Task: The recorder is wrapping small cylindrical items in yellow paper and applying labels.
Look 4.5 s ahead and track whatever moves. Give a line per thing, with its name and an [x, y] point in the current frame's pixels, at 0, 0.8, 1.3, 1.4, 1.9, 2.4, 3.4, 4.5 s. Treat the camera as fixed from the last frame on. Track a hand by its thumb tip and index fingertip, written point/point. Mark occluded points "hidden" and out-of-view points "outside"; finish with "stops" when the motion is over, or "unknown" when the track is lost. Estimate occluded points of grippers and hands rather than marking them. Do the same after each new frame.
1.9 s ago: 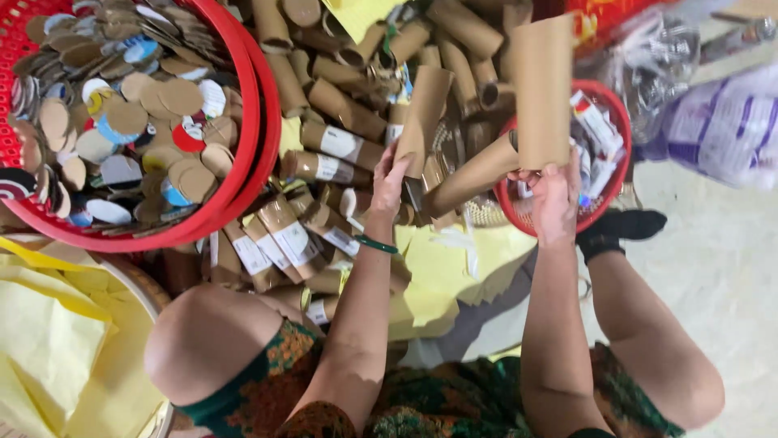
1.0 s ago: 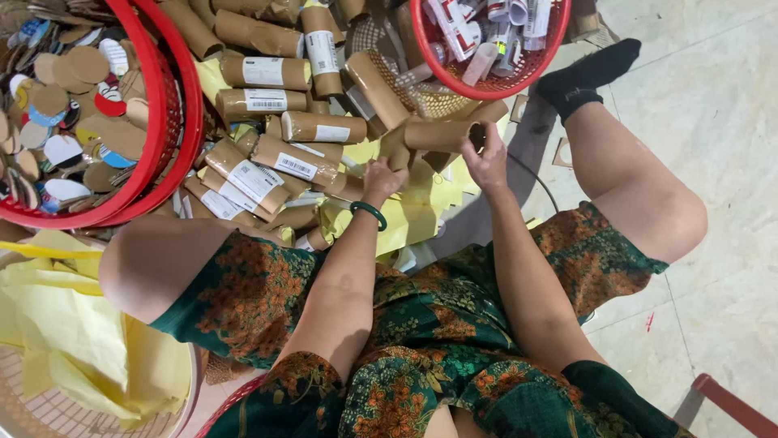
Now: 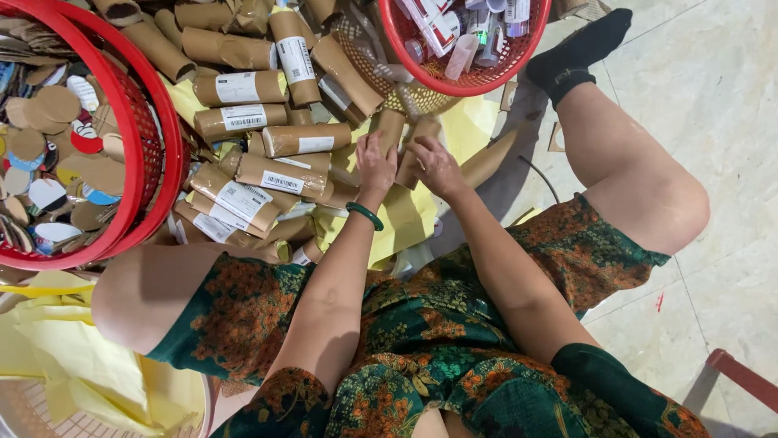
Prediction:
brown cardboard tube: [346, 75] [358, 74] [406, 132] [407, 129] hidden hidden hidden hidden
white shipping label: hidden [475, 49] [467, 55] [461, 61] [394, 106] [396, 111] [432, 119] [403, 118]
left hand: [394, 148]/[380, 130] [386, 119]/[379, 98] [407, 168]/[413, 161] [410, 167]/[412, 157] [406, 103]/[404, 93] [410, 106]/[405, 100] [425, 127]/[422, 122] [412, 125]/[419, 122]
right hand: [412, 169]/[409, 145] [461, 71]/[469, 58] [479, 65]/[479, 51] [471, 77]/[468, 65] [436, 125]/[428, 117] [427, 131]/[425, 131] [434, 129]/[438, 131] [427, 124]/[419, 121]

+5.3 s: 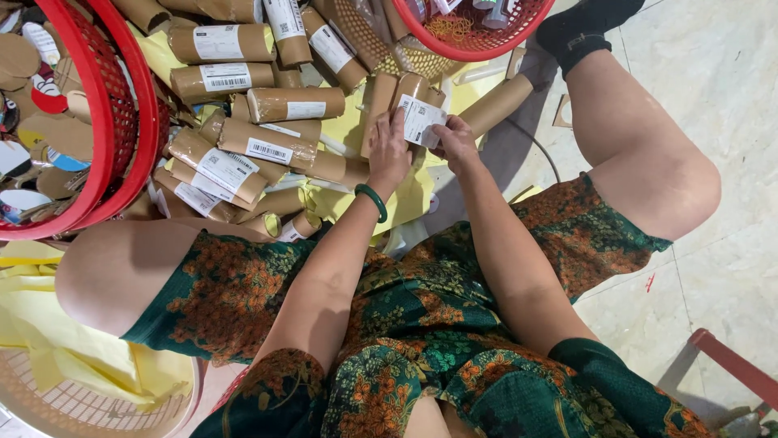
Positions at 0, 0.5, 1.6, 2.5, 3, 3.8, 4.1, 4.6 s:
brown cardboard tube: [410, 107] [424, 114] [412, 124] [177, 3] stops
white shipping label: [423, 123] [426, 114] [414, 122] [271, 49] [175, 0] stops
red and white Vietnam flag roll: outside outside outside outside outside [416, 72] [416, 90] [419, 115]
white shipping label: hidden hidden hidden hidden outside [414, 75] [414, 91] [417, 118]
left hand: [410, 153]/[400, 109] [418, 144]/[399, 118] [430, 154]/[432, 151] [359, 106]/[333, 101] [377, 106]/[375, 98] [402, 61]/[426, 53] [410, 82]/[423, 80] [414, 99]/[434, 110]
right hand: [433, 126]/[434, 121] [426, 112]/[439, 106] [439, 94]/[426, 97] [418, 106]/[414, 104] [448, 44]/[447, 34] [434, 99]/[433, 97] [420, 108]/[428, 101] [477, 60]/[490, 46]

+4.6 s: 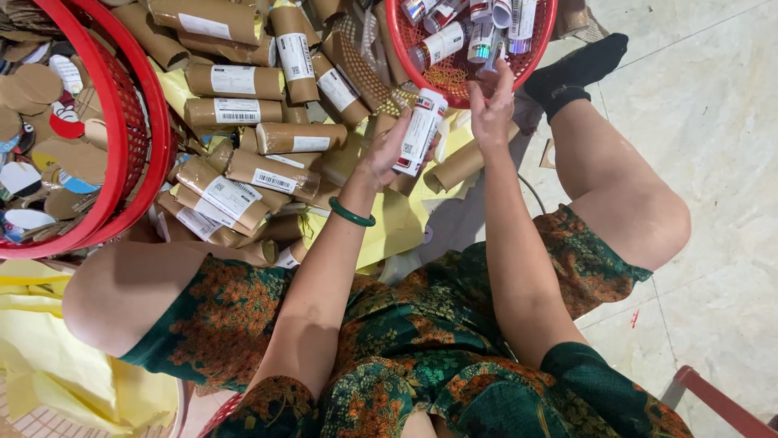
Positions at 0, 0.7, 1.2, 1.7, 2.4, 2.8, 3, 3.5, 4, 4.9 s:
red and white Vietnam flag roll: [419, 131] [418, 137] [407, 138] [416, 138] [400, 144] [390, 140] [387, 136] [375, 121] [381, 123] [392, 133]
white shipping label: [418, 134] [419, 130] [468, 56] [434, 102] hidden hidden hidden hidden hidden hidden
yellow paper sheet: hidden hidden hidden hidden [395, 205] [395, 205] [387, 206] [406, 162] [408, 152] [398, 161]
left hand: [416, 115]/[433, 126] [424, 119]/[428, 118] [427, 143]/[420, 129] [428, 144]/[414, 112] [409, 153]/[401, 139] [401, 149]/[391, 135] [398, 144]/[388, 134] [385, 128]/[377, 120] [391, 132]/[379, 114] [404, 144]/[398, 126]
right hand: [473, 83]/[484, 71] [432, 122]/[438, 118] [488, 73]/[491, 74] [426, 116]/[431, 96] [421, 140]/[426, 127] [405, 212]/[400, 188] [398, 207]/[399, 192] [428, 140]/[428, 140] [445, 120]/[448, 123] [407, 135]/[404, 133]

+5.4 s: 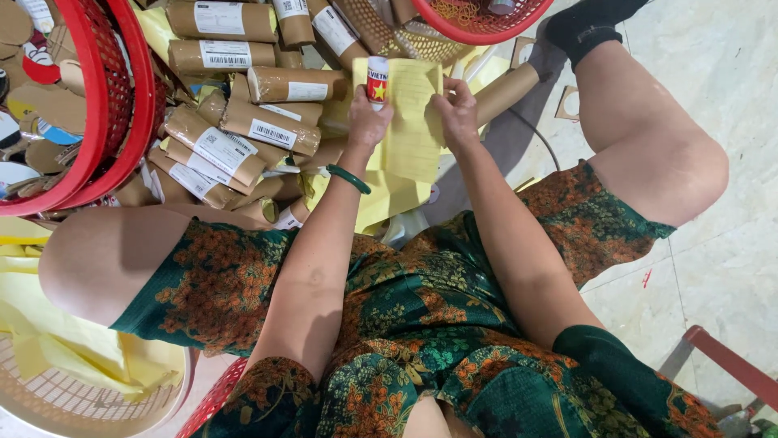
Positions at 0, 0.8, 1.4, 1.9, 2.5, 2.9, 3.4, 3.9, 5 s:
red and white Vietnam flag roll: [377, 90] [412, 110] [401, 95] [413, 91] [423, 80] [439, 69] [447, 68] hidden hidden
yellow paper sheet: [405, 116] [389, 98] [385, 95] [401, 92] [390, 93] [402, 83] [418, 78] [434, 95] [438, 89]
left hand: [391, 101]/[378, 92] [422, 123]/[399, 91] [413, 105]/[384, 81] [417, 93]/[397, 62] [428, 90]/[412, 68] [422, 78]/[428, 76] [423, 95]/[413, 75] [427, 85]/[423, 74] [435, 128]/[417, 86]
right hand: [434, 93]/[435, 84] [436, 94]/[452, 90] [426, 114]/[422, 110] [462, 80]/[421, 83] [449, 78]/[423, 85] [436, 86]/[431, 75] [445, 75]/[440, 66] [465, 68]/[432, 68] [449, 62]/[451, 68]

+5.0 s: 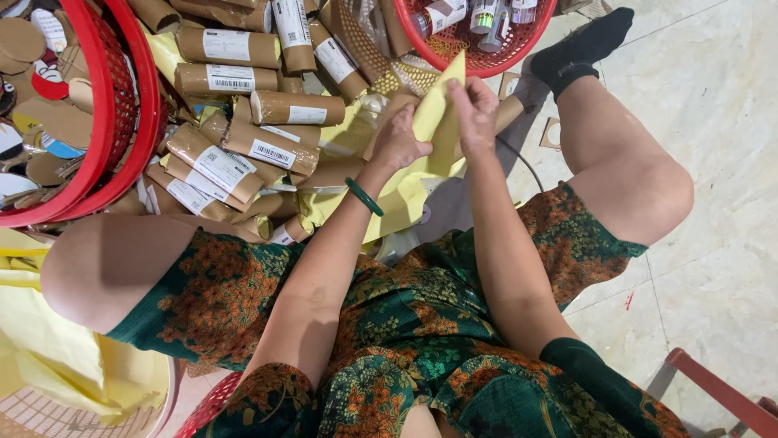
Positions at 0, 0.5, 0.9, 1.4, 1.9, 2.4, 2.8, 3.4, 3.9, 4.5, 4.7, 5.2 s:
brown cardboard tube: hidden hidden [412, 146] [412, 146] [412, 146] [412, 146] [412, 146] [412, 146] [412, 146] [433, 115] [435, 119] [451, 120]
yellow paper sheet: [438, 109] [396, 98] [422, 97] [402, 90] [396, 112] [420, 123] [420, 134] [397, 145] [477, 94] [485, 92] [483, 98] [511, 87]
left hand: [433, 145]/[416, 106] [413, 91]/[403, 79] [396, 74]/[397, 61] [418, 106]/[409, 97] [408, 108]/[400, 93] [423, 151]/[409, 110] [420, 163]/[415, 129] [399, 98]/[414, 105] [404, 119]/[401, 116] [404, 165]/[403, 159] [405, 165]/[407, 154] [421, 127]/[420, 118]
right hand: [447, 85]/[449, 91] [418, 101]/[426, 91] [422, 108]/[417, 91] [431, 110]/[430, 102] [428, 106]/[419, 93] [435, 115]/[430, 97] [439, 124]/[440, 118] [404, 142]/[389, 106] [456, 101]/[460, 87] [461, 101]/[469, 93] [461, 108]/[468, 102] [481, 95]/[488, 88]

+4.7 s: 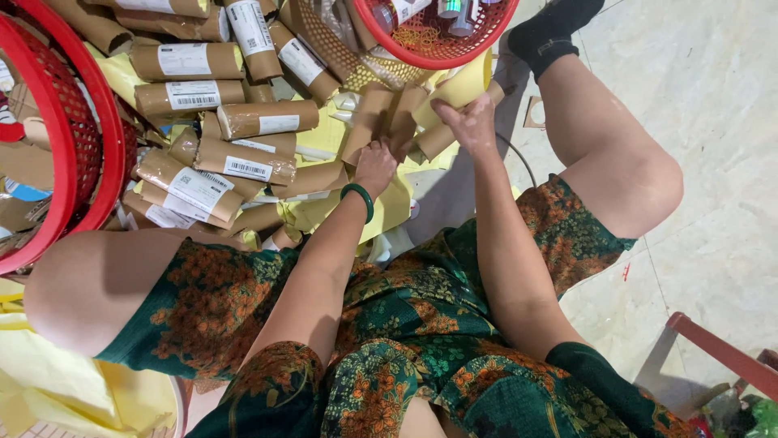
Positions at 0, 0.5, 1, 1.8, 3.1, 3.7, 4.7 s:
brown cardboard tube: [404, 122] [404, 135] [404, 135] [411, 139] [411, 137] [399, 140] [417, 130]
yellow paper sheet: [457, 90] [483, 77] [451, 88] [409, 122] [400, 126] hidden hidden
left hand: [389, 163]/[391, 151] [399, 125]/[397, 114] [391, 121]/[390, 120] [392, 126]/[394, 114] [397, 131]/[398, 114] [373, 116]/[378, 113] [386, 109]/[388, 103]
right hand: [436, 102]/[442, 95] [453, 89]/[460, 80] [428, 96]/[433, 93] [418, 120]/[425, 112] [408, 124]/[409, 122] [390, 149]/[397, 112] [444, 15]/[439, 5]

